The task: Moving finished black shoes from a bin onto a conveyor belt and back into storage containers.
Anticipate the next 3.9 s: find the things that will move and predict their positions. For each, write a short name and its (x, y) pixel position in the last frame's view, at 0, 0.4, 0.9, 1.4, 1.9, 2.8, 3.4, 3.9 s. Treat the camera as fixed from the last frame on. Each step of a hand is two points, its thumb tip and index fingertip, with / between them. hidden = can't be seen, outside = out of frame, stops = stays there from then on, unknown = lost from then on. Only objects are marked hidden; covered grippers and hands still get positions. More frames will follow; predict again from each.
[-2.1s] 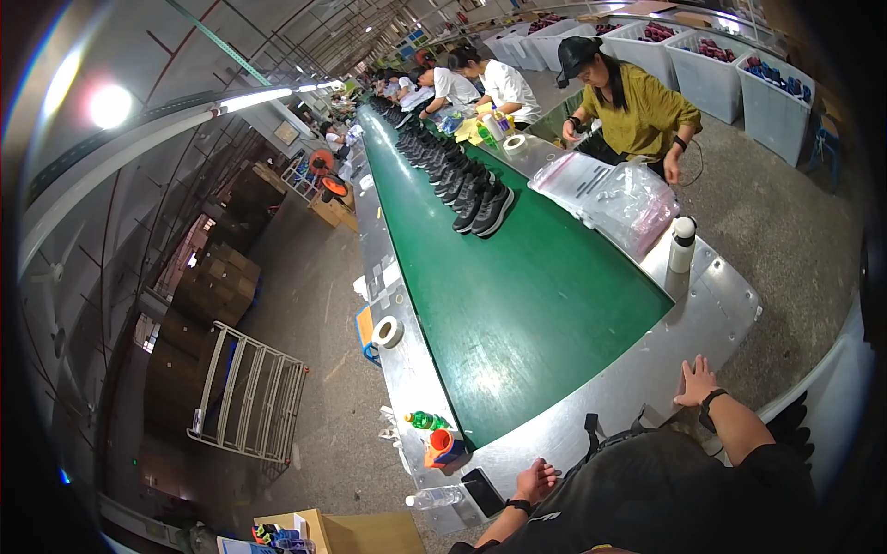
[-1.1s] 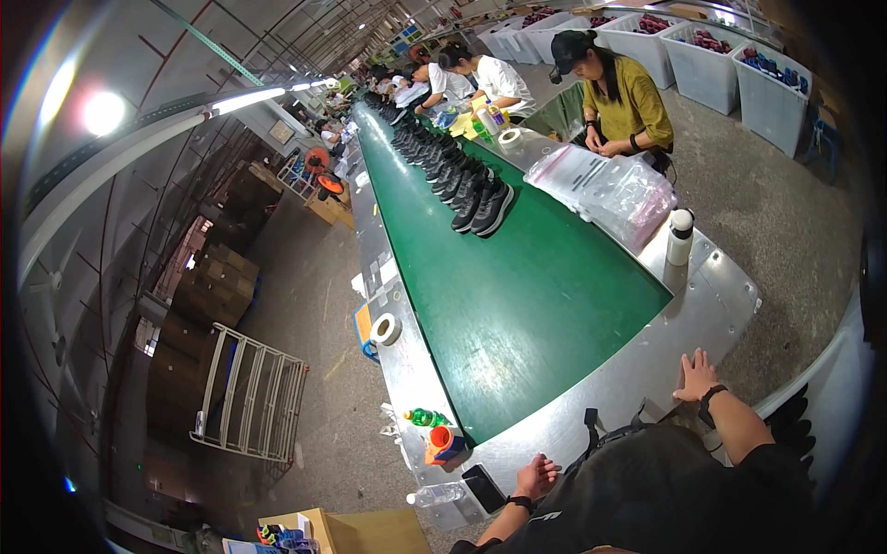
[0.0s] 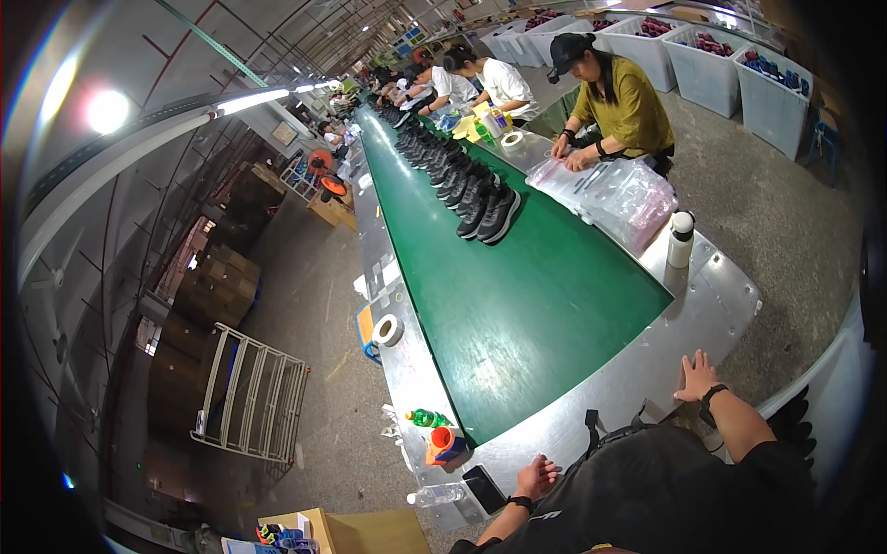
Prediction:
left hand: (540, 455)/(550, 462) (540, 455)/(550, 462) (539, 457)/(549, 462) (537, 457)/(548, 464) (528, 443)/(532, 450) (531, 241)/(521, 220) (518, 251)/(510, 237) (522, 253)/(510, 241)

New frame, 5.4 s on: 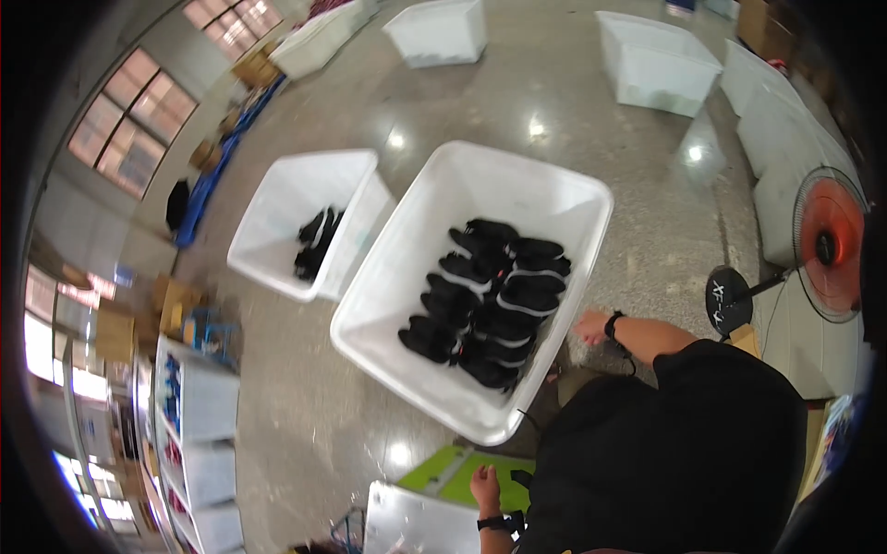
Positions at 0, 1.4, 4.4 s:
large white plastic bin of black shoes: (474, 288) (500, 213) (386, 131)
left hand: (490, 470)/(482, 470) (532, 363)/(513, 351) (446, 131)/(453, 137)
right hand: (569, 332)/(580, 339) (579, 200)/(579, 206) (588, 95)/(589, 97)

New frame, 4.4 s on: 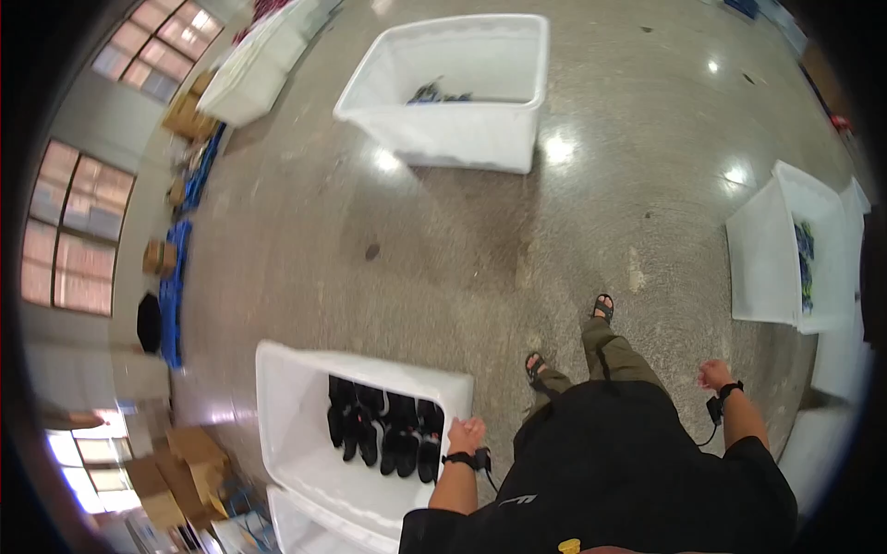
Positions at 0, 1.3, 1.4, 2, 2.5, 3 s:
left hand: (457, 415)/(468, 417) (604, 102)/(603, 106) (633, 76)/(632, 79) (706, 70)/(702, 74) (747, 63)/(745, 65) (797, 93)/(795, 94)
right hand: (701, 366)/(700, 371) (751, 214)/(745, 221) (751, 208)/(745, 212) (786, 155)/(783, 157) (802, 169)/(799, 169) (826, 182)/(824, 181)

